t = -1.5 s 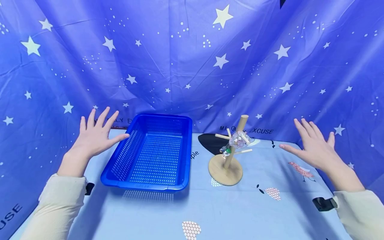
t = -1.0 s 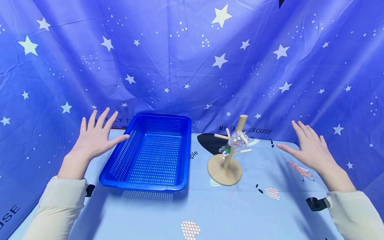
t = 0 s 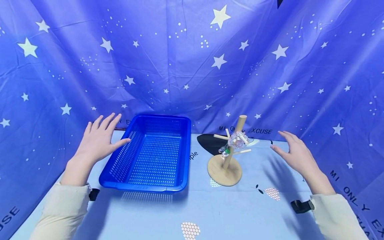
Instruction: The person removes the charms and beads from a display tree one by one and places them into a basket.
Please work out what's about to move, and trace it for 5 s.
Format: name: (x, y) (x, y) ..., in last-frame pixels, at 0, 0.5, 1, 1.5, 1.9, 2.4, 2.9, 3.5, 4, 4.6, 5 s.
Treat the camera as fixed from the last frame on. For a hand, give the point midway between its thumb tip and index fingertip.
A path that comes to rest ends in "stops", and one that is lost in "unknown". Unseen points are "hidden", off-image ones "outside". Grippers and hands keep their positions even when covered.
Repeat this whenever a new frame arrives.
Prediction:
left hand: (126, 127) (125, 128) (129, 128) (133, 129) (136, 130) (140, 132) (145, 134) (152, 134) (160, 134) (170, 133) (181, 134)
right hand: (279, 138) (270, 142) (263, 144) (259, 145) (255, 146) (251, 147) (249, 150) stops

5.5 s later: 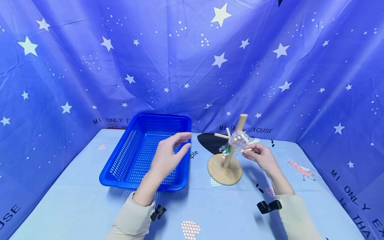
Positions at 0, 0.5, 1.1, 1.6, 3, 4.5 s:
left hand: (194, 140) (205, 146) (214, 150) (226, 152) (231, 140) (228, 142)

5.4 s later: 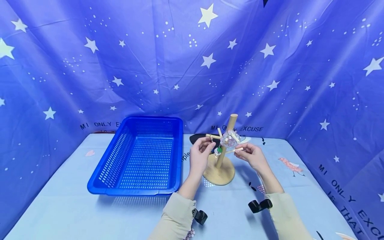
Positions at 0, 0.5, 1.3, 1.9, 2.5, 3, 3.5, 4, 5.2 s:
silver keyring with small gold charm: (212, 141) (210, 141) (205, 140) (199, 139) (193, 142) (189, 142) (186, 135) (182, 127) (166, 115)
left hand: (216, 141) (214, 140) (210, 139) (204, 139) (197, 139) (194, 137) (191, 131) (186, 123) (170, 110)

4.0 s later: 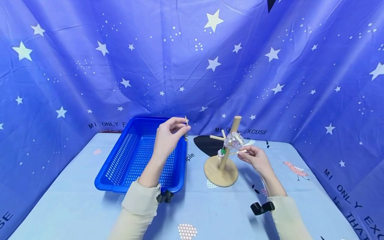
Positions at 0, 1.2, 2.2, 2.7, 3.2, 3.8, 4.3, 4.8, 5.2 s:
silver keyring with small gold charm: (187, 127) (172, 116) (165, 126) (166, 132) (168, 140) (167, 149) stops
left hand: (191, 124) (175, 111) (167, 122) (168, 129) (169, 138) (169, 146) (166, 145) (167, 138) (168, 134)

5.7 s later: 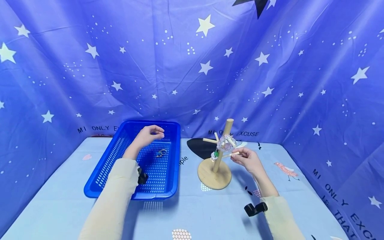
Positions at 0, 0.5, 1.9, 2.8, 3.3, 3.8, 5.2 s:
left hand: (166, 134) (168, 132) (184, 129) (203, 141) (215, 148) (220, 154) (219, 142)

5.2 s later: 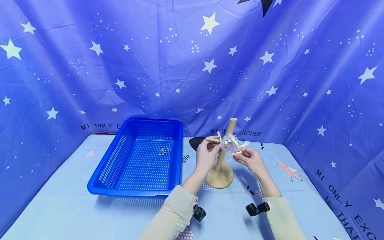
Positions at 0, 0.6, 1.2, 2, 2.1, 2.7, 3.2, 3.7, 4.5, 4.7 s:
green and white charm keychain: (217, 153) hidden hidden (178, 135) (175, 132) (157, 127) (150, 136) (149, 143) (148, 153) (148, 153)
left hand: (222, 141) (218, 138) (208, 135) (185, 118) (181, 116) (164, 113) (159, 125) (158, 141) (158, 142) (159, 137)

